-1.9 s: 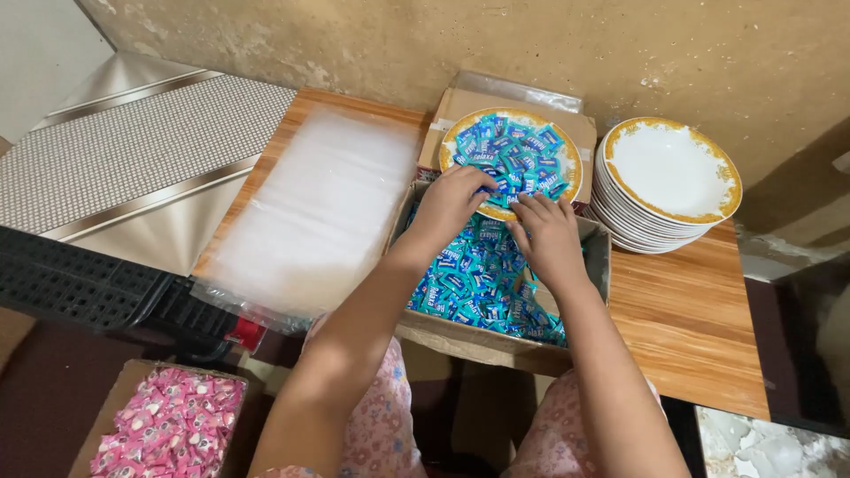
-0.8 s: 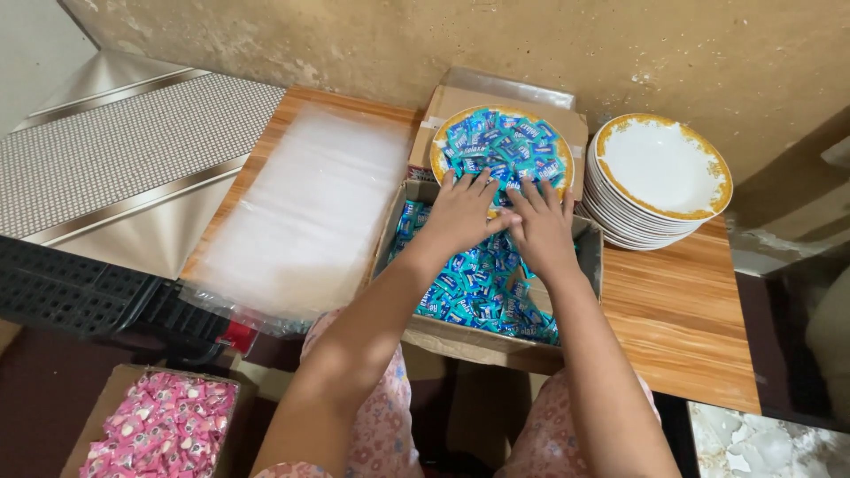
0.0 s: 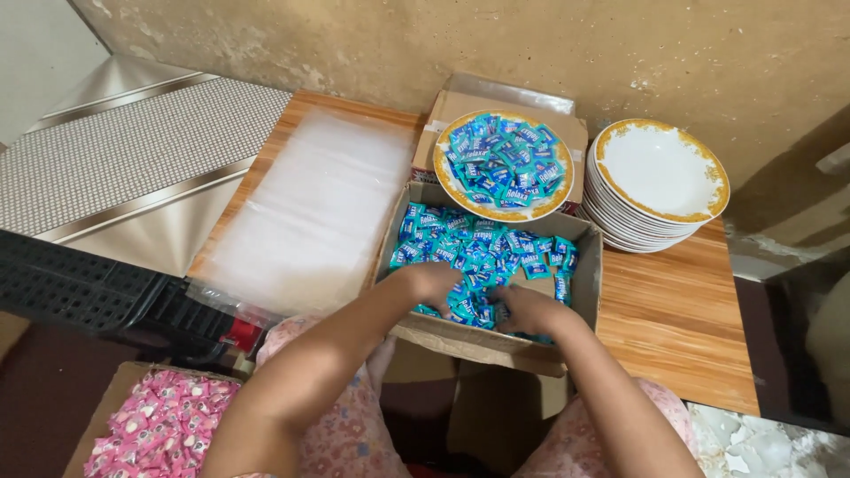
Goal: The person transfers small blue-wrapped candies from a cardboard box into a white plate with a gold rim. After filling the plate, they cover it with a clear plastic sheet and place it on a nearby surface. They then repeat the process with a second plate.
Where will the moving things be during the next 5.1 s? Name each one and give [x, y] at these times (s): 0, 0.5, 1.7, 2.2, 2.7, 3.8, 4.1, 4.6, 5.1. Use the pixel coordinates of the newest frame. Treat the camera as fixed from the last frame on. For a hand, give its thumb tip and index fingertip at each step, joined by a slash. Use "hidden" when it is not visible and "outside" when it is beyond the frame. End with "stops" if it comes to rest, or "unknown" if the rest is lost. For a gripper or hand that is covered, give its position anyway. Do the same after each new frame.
blue-wrapped candies: hidden hidden hidden hidden hidden hidden [496, 282] [519, 250] [553, 202]
left hand: [451, 319]/[456, 285] [474, 278]/[476, 264] [473, 249]/[479, 239] [465, 188]/[477, 171] [493, 201]/[494, 197] [449, 304]/[459, 294] [453, 288]/[465, 287] [463, 300]/[466, 298] [485, 275]/[482, 271]
right hand: [497, 330]/[492, 302] [515, 280]/[507, 278] [524, 212]/[514, 211] [515, 215]/[511, 208] [509, 220]/[508, 206] [487, 316]/[485, 299] [504, 291]/[496, 280] [512, 269]/[512, 236] [558, 206]/[551, 197]

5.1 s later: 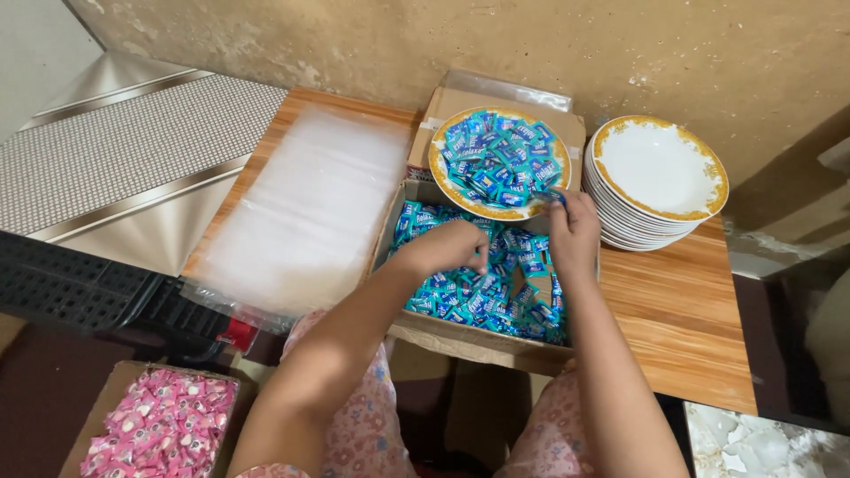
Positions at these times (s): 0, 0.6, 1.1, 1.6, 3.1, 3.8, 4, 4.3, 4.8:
blue-wrapped candies: [551, 198] [512, 195] hidden hidden hidden hidden hidden hidden hidden
blue-wrapped candies: hidden hidden hidden hidden [501, 267] [556, 192] [535, 194] [521, 191] hidden
blue-wrapped candies: hidden hidden hidden hidden [465, 261] [477, 198] [469, 182] [474, 182] hidden
left hand: [483, 272]/[481, 267] [468, 219]/[469, 210] [468, 182]/[469, 170] [495, 200]/[498, 191] [465, 273]/[475, 265] [478, 206]/[488, 189] [468, 188]/[477, 170] [471, 191]/[483, 174] [479, 192]/[495, 179]
right hand: [557, 201]/[549, 193] [513, 203]/[515, 193] [505, 210]/[509, 197] [500, 216]/[502, 201] [503, 279]/[494, 264] [555, 198]/[567, 178] [538, 201]/[536, 191] [527, 205]/[522, 195] [507, 215]/[508, 203]

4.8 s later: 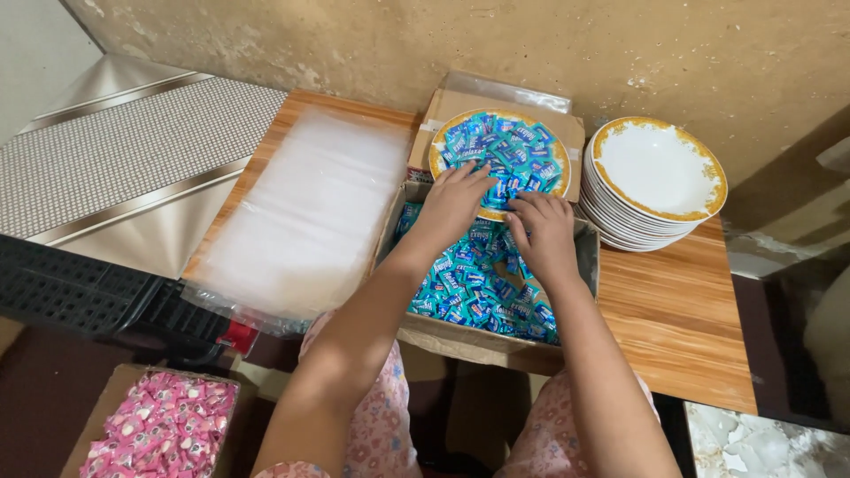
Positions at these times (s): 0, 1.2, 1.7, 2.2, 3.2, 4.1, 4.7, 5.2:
left hand: [479, 193]/[496, 180] [454, 223]/[473, 207] [449, 311]/[454, 270] [443, 297]/[452, 298] [440, 276]/[445, 266] [458, 179]/[460, 170] [504, 220]/[483, 188] [491, 229]/[494, 217]
right hand: [508, 216]/[508, 204] [538, 261]/[551, 248] [499, 323]/[488, 299] [511, 283]/[495, 273] [528, 203]/[544, 192] [522, 206]/[523, 203] [506, 213]/[515, 191] [531, 242]/[546, 246]

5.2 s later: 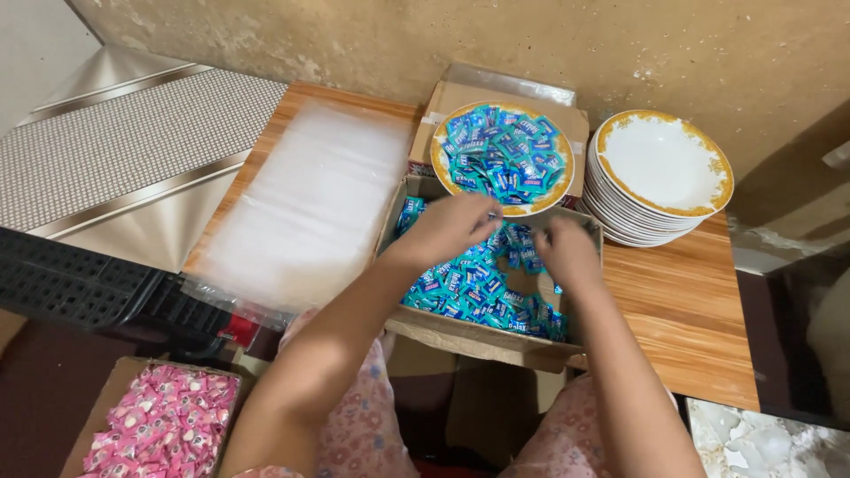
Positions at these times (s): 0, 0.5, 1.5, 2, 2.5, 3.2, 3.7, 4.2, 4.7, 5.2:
blue-wrapped candies: hidden hidden [515, 237] [533, 217] [552, 192] hidden hidden hidden hidden hidden
left hand: [494, 224]/[497, 212] [459, 311]/[469, 286] [483, 217]/[503, 203] [463, 166]/[475, 160] [496, 212]/[481, 176] [512, 222]/[496, 186] [508, 210]/[514, 206] [459, 312]/[479, 279] [470, 283]/[472, 282] [455, 308]/[463, 300]
right hand: [534, 237]/[548, 240] [484, 313]/[478, 294] [525, 238]/[515, 223] [551, 216]/[541, 203] [564, 200]/[568, 186] [505, 202]/[515, 180] [555, 224]/[567, 207] [499, 319]/[504, 292] [519, 272]/[512, 256] [520, 208]/[520, 201]

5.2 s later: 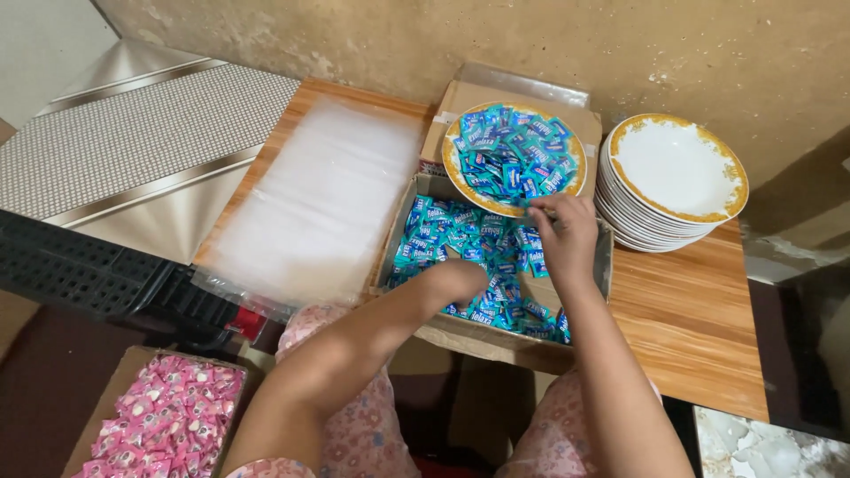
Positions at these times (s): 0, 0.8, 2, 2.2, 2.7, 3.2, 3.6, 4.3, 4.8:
blue-wrapped candies: hidden hidden hidden hidden hidden hidden [503, 285] [538, 227] [544, 190]
left hand: [462, 308]/[470, 300] [465, 301]/[468, 300] [492, 177]/[500, 157] [485, 172]/[496, 157] [481, 196]/[504, 187] [448, 259]/[455, 259] [437, 293]/[438, 287] [472, 240]/[492, 229] [498, 209]/[509, 207]
right hand: [530, 210]/[531, 202] [495, 215]/[498, 199] [496, 223]/[503, 198] [491, 223]/[499, 190] [499, 236]/[514, 230] [506, 316]/[496, 290] [507, 302]/[492, 280] [551, 224]/[545, 206] [553, 189]/[548, 180]

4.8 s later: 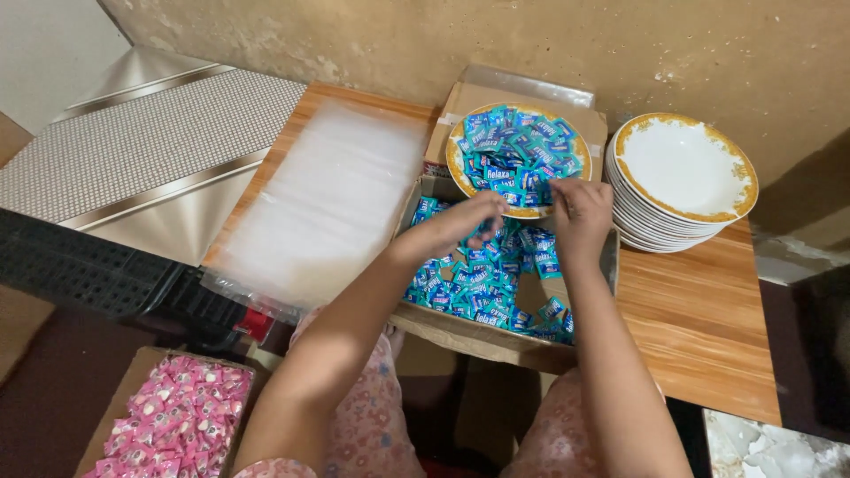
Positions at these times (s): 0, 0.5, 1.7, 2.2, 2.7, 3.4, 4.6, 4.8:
gold-rimmed plate of blue candies: [519, 159] [519, 159] [519, 159] [518, 161] [514, 160] [537, 153] [523, 148] [529, 145]
clear plastic bag: [523, 126] [523, 126] [523, 126] [523, 129] [519, 133] [527, 167] [513, 175] [521, 183]
left hand: [498, 209]/[509, 207] [458, 162]/[457, 143] [500, 215]/[481, 175] [452, 174]/[440, 141] [441, 154]/[441, 152] [477, 220]/[479, 219] [482, 227]/[491, 232] [465, 240]/[470, 256]
right hand: [554, 188]/[548, 180] [530, 198]/[524, 191] [510, 210]/[518, 186] [565, 198]/[568, 198] [556, 200]/[563, 194] [569, 194]/[578, 190] [546, 193]/[569, 174] [548, 192]/[575, 172]

